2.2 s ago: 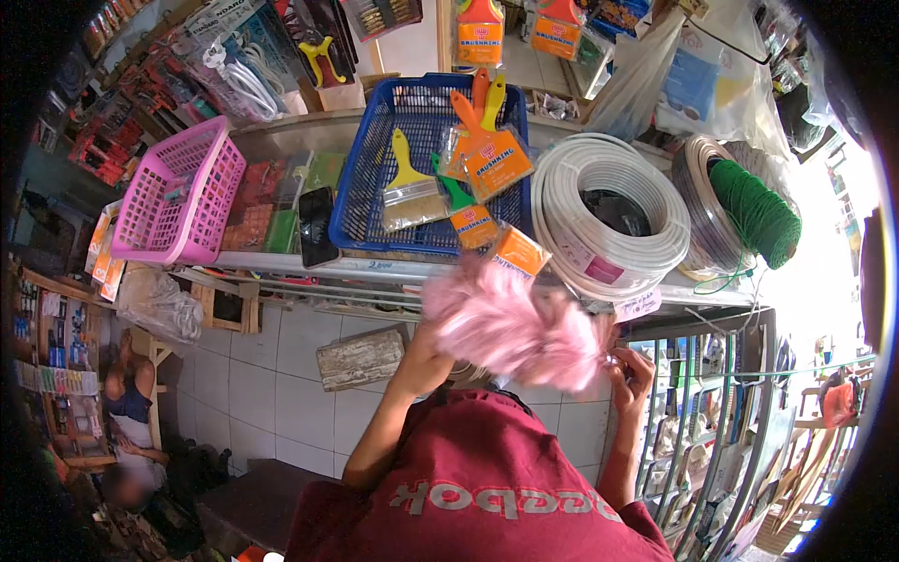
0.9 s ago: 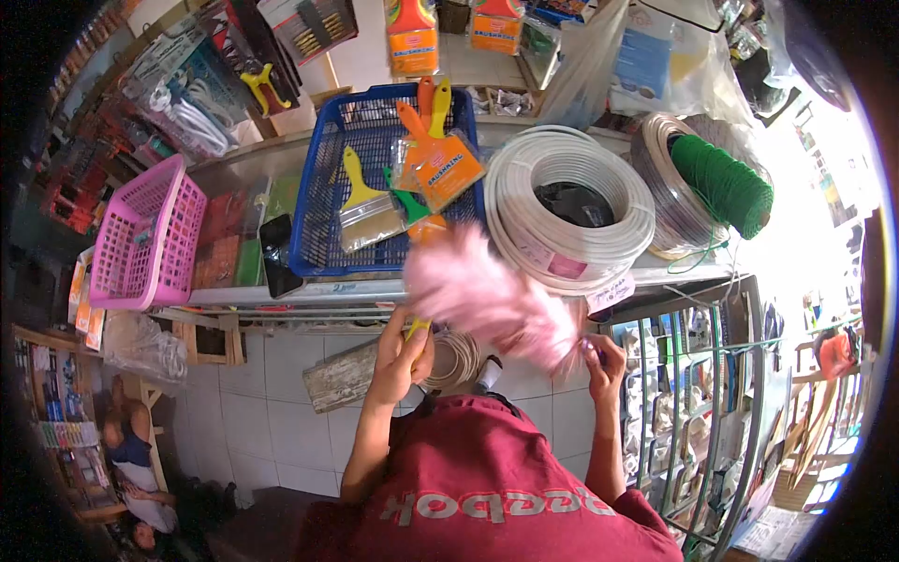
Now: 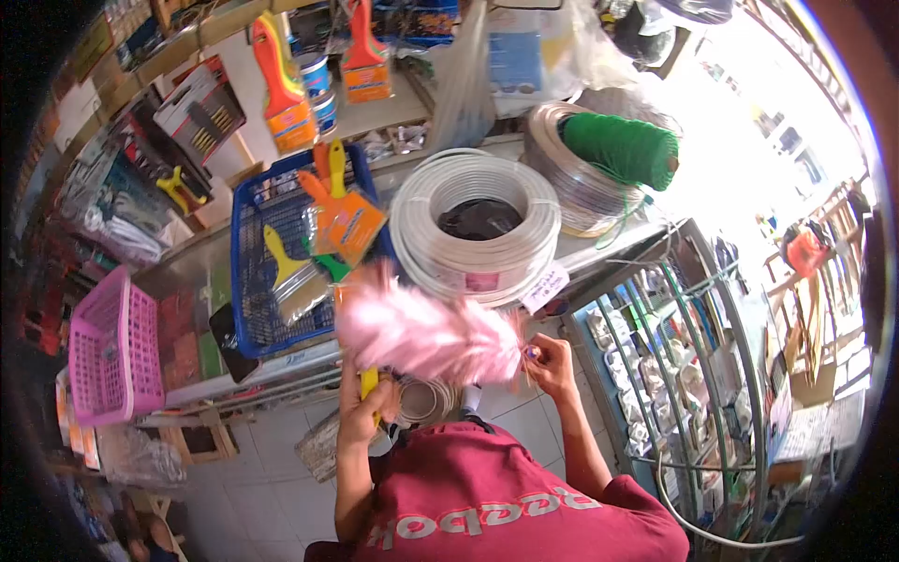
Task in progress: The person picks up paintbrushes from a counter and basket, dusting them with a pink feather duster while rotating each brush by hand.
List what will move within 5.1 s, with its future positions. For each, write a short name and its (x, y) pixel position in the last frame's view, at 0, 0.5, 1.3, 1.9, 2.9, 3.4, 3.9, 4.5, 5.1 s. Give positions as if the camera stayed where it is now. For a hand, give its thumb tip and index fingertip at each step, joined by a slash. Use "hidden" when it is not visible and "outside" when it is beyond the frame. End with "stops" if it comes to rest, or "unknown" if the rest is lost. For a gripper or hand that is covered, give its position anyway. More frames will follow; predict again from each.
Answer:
pink feather duster: (433, 336) (428, 385) (444, 415) (484, 378) (470, 373) (485, 351) (455, 371) (428, 415) (440, 342)
yellow-handled paintbrush in orange sleeve: (367, 368) (391, 342) (371, 430) (401, 417) (425, 401) (411, 404) (401, 414) (395, 394) (379, 402)
left hand: (385, 385)/(370, 342) (384, 408)/(376, 371) (376, 454)/(381, 432) (398, 445)/(408, 451) (428, 422)/(435, 424) (411, 429)/(411, 447) (396, 435)/(411, 438) (384, 431)/(400, 445) (370, 430)/(392, 441)
right hand: (518, 361)/(530, 355) (510, 384)/(512, 386) (489, 436)/(493, 439) (519, 422)/(524, 426) (515, 394)/(522, 397) (516, 397)/(516, 396) (498, 393)/(503, 397) (484, 392)/(487, 392) (484, 372)/(486, 373)

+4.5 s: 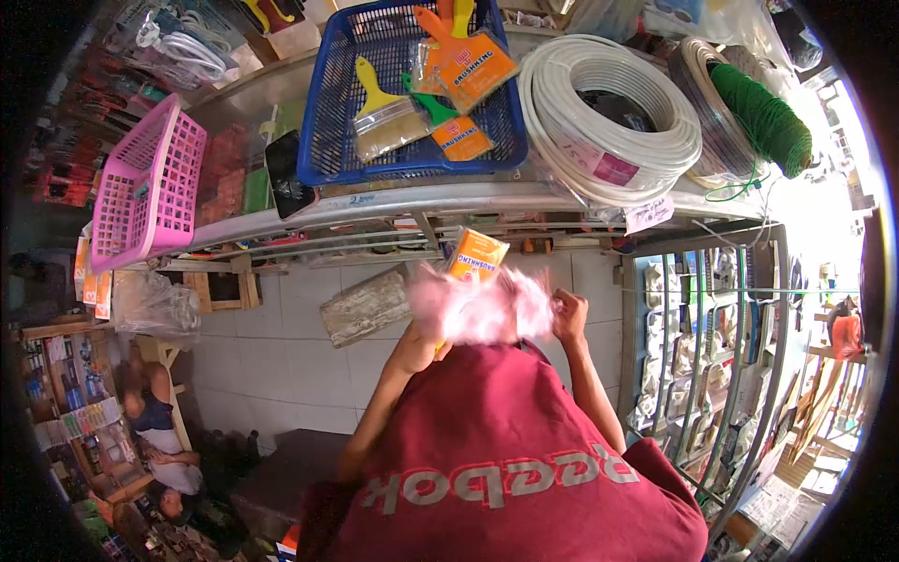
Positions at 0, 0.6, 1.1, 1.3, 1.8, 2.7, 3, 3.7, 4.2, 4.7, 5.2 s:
pink feather duster: (485, 305) (524, 229) (492, 269) (500, 288) (512, 229) (485, 231) (472, 258) (465, 209) (440, 269) (455, 253) (479, 221)
yellow-handled paintbrush in orange sleeve: (472, 267) (451, 272) (434, 310) (430, 270) (420, 284) (408, 288) (400, 317) (381, 283) (371, 329) (372, 309) (380, 278)
left hand: (447, 308)/(457, 329) (431, 303)/(450, 322) (426, 307)/(444, 330) (417, 310)/(439, 333) (401, 316)/(426, 339) (389, 320)/(423, 337) (388, 318)/(416, 328) (384, 313)/(386, 324) (380, 316)/(378, 324) (382, 311)/(377, 308) (394, 311)/(382, 305)
right hand: (551, 299)/(553, 299) (560, 277)/(561, 279) (552, 280)/(556, 279) (549, 277)/(551, 277) (548, 276)/(550, 276) (536, 265)/(535, 260) (532, 264)/(529, 258) (526, 258)/(530, 257) (518, 270)/(514, 261) (514, 267)/(511, 254) (520, 270)/(523, 269)

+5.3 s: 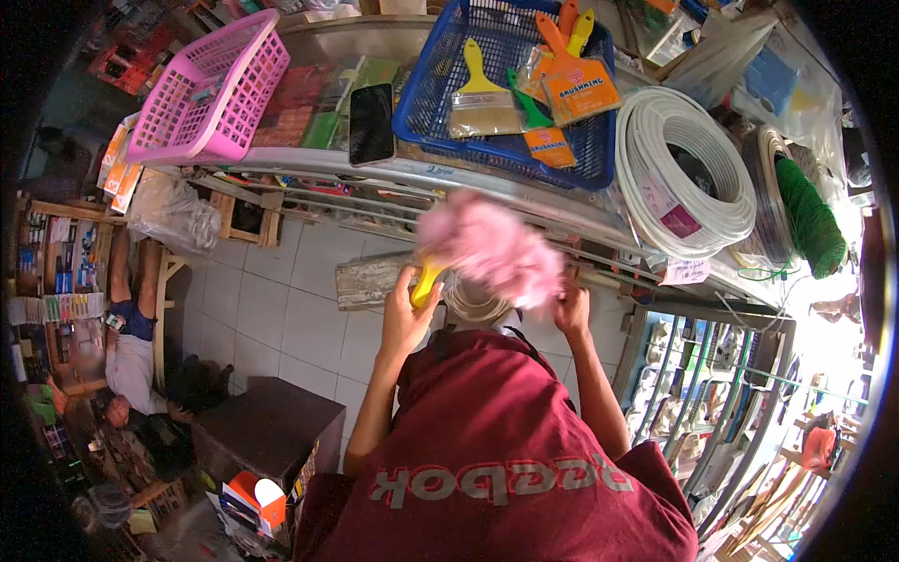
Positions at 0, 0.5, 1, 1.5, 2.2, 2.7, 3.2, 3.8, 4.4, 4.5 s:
pink feather duster: (494, 250) (509, 245) (463, 291) (511, 219) (480, 272) (543, 196) (505, 250) (491, 267) (484, 281) (552, 221)
yellow-handled paintbrush in orange sleeve: (430, 271) (429, 255) (437, 237) (427, 246) (452, 210) (456, 227) (444, 213) (452, 198) (452, 200) (446, 214)
left hand: (440, 288)/(427, 281) (434, 285)/(421, 282) (431, 284)/(423, 275) (425, 270)/(420, 257) (442, 273)/(430, 255) (452, 258)/(444, 232) (436, 254)/(431, 225) (444, 261)/(425, 221) (435, 256)/(422, 215) (437, 254)/(427, 216)
right hand: (550, 291)/(554, 292) (551, 284)/(552, 279) (544, 286)/(544, 285) (549, 270)/(547, 263) (553, 270)/(550, 262) (560, 272)/(557, 260) (551, 265)/(553, 254) (560, 266)/(554, 258) (553, 273)/(550, 263) (554, 275)/(551, 263)

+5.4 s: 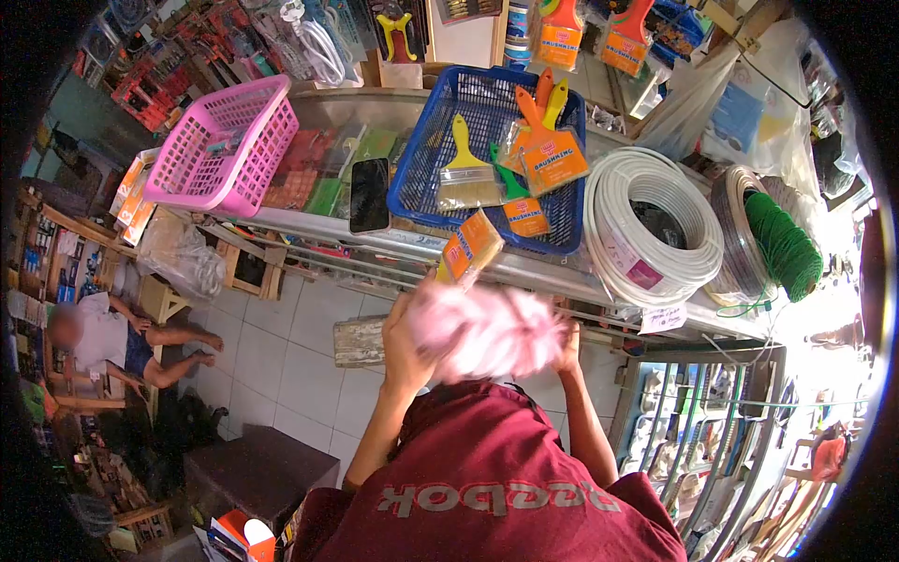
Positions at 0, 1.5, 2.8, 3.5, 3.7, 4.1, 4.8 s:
pink feather duster: (486, 330) (492, 347) (531, 331) (549, 339) (540, 336) (517, 331) (574, 289)
yellow-handled paintbrush in orange sleeve: (462, 259) (482, 120) (660, 61) (633, 29) stops
green-handled paintbrush in orange sleeve: (518, 200) (518, 200) (518, 200) (518, 200) (518, 200) (515, 208) (488, 137)
orange-handled paintbrush in orange sleeve: (545, 146) (545, 146) (545, 146) (545, 146) (545, 146) (545, 146) (519, 137)
left hand: (448, 314)/(436, 279) (494, 58)/(472, 12) (689, 20)/outside (573, 133)/(566, 126) (532, 211)/(536, 197) (517, 209)/(533, 193) (478, 170)/(492, 116)
right hand: (539, 330)/(538, 314) (544, 372)/(552, 368) (576, 356)/(589, 339) (587, 369)/(597, 364) (580, 367)/(589, 367) (558, 374)/(564, 374) (555, 355)/(553, 345)

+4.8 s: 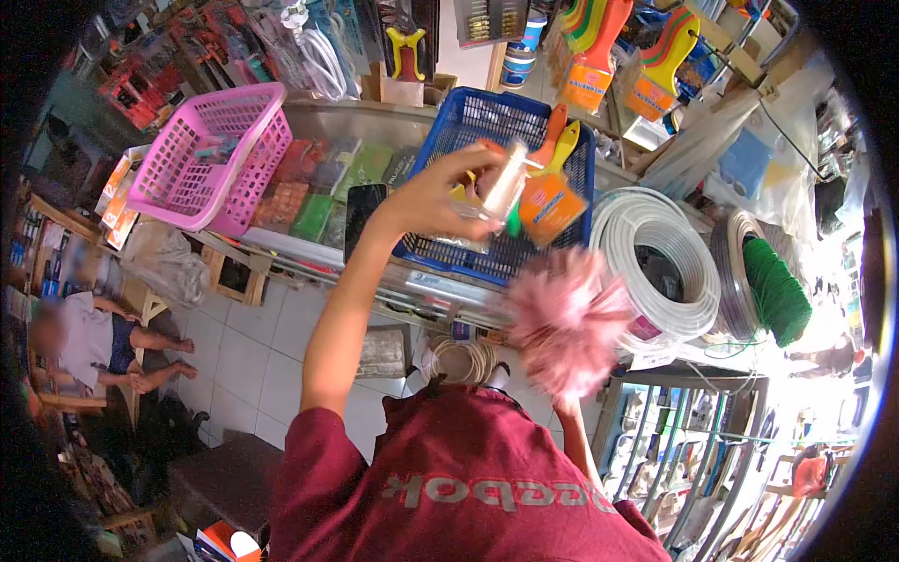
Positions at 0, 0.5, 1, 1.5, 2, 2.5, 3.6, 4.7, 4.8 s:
pink feather duster: (566, 322) (531, 247) (539, 268) (498, 305) (474, 321) (591, 268) (505, 283) (526, 266) (453, 344)
green-handled paintbrush in orange sleeve: (506, 190) (441, 285) (450, 313) (434, 363) (443, 293) (445, 304) (422, 309) (435, 304) (437, 277)
orange-handled paintbrush in orange sleeve: (541, 195) (512, 206) stops
left hand: (493, 226)/(513, 166) (387, 260)/(462, 289) (449, 326)/(456, 295) (444, 333)/(455, 313) (430, 335)/(447, 319) (435, 329)/(454, 309) (425, 326)/(440, 311) stops
right hand: (544, 386)/(542, 375) (535, 344)/(535, 343) (545, 355)/(548, 342) (556, 355)/(557, 343) (547, 362)/(547, 345) (557, 358)/(555, 346) (549, 344)/(549, 335) (540, 355)/(539, 348) (540, 358)/(536, 349)

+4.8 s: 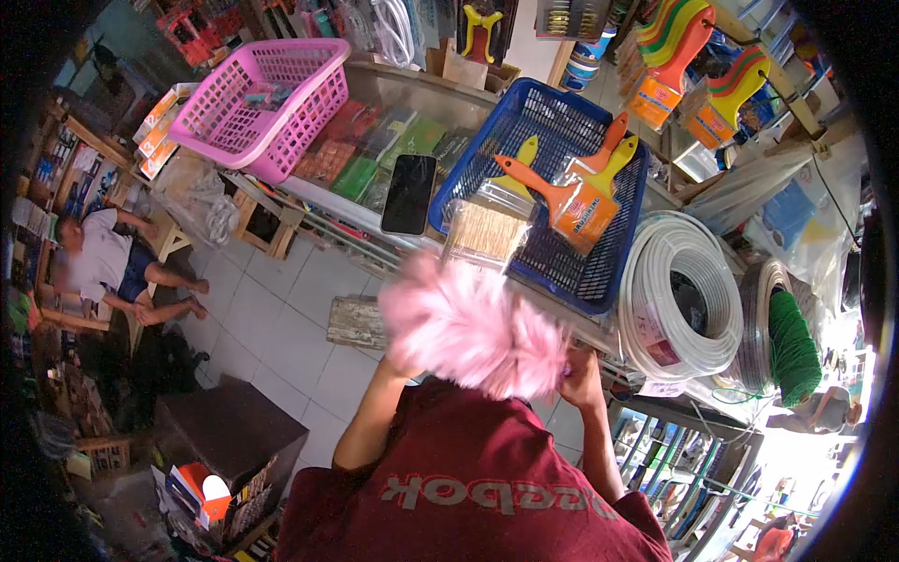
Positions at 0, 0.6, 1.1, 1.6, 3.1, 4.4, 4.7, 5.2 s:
pink feather duster: (473, 330) (503, 291) (579, 267) (484, 301) (602, 289) (641, 274) (638, 285) (546, 307)
green-handled paintbrush in orange sleeve: (478, 257) (448, 329) (471, 281) (494, 240) (512, 273) (592, 274) (604, 284) (627, 255)
left hand: (455, 310)/(473, 295) (454, 310)/(471, 282) (461, 311)/(477, 292) (432, 297)/(454, 288) (500, 304)/(521, 285) (575, 310)/(591, 293) (584, 321)/(604, 294) (584, 321)/(606, 291)
right hand: (556, 362)/(555, 352) (551, 366)/(550, 354) (561, 359)/(561, 349) (541, 372)/(543, 353) (556, 383)/(557, 363) (600, 378)/(606, 357) (584, 389)/(596, 365) (591, 389)/(597, 365)

